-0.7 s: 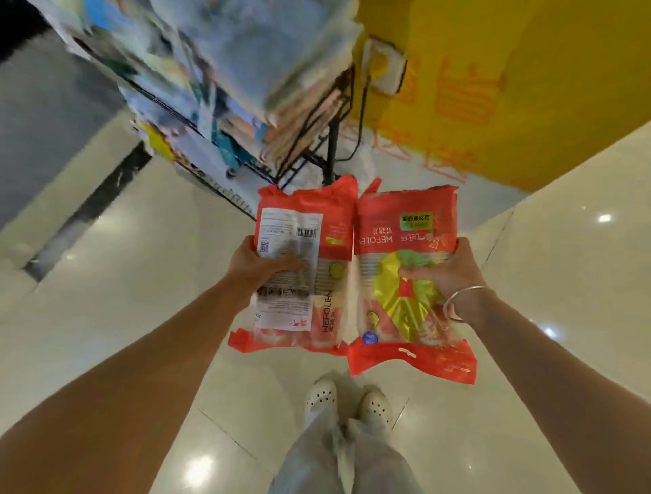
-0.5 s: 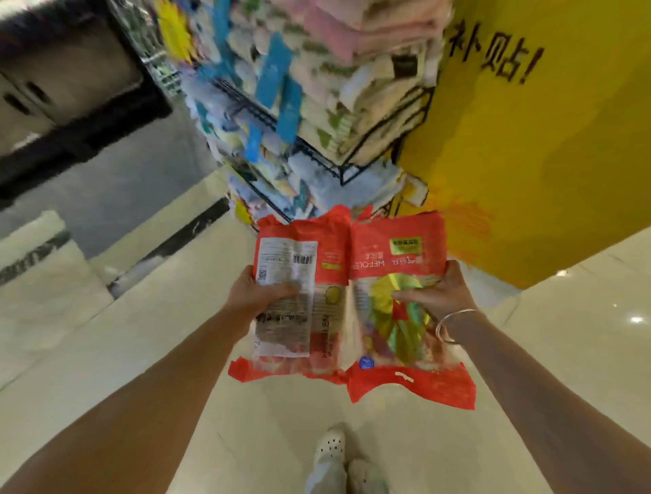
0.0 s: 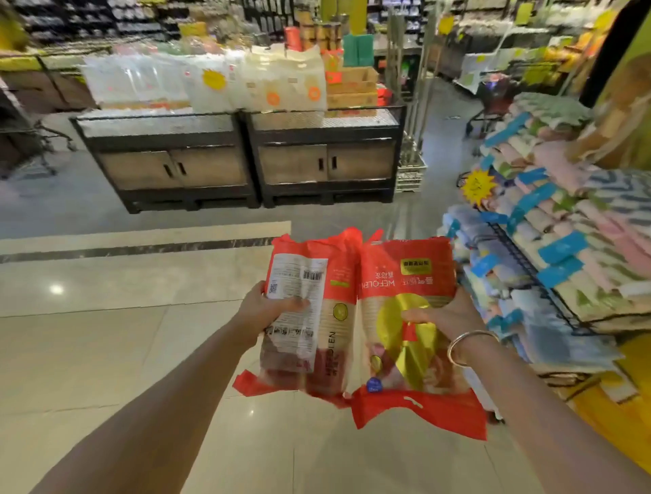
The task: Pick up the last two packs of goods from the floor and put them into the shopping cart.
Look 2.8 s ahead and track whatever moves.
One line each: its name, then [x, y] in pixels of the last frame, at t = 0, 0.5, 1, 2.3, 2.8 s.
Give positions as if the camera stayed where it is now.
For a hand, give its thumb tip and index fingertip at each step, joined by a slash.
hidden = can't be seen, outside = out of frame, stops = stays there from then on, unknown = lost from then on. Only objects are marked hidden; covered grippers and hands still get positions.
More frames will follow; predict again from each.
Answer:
red pack with white label: [306, 318] outside hidden hidden hidden
red pack with gold emblem: [412, 334] outside outside hidden hidden
left hand: [308, 308]/[290, 290] outside unknown
right hand: [399, 318]/[428, 292] outside/[9, 292] outside unknown

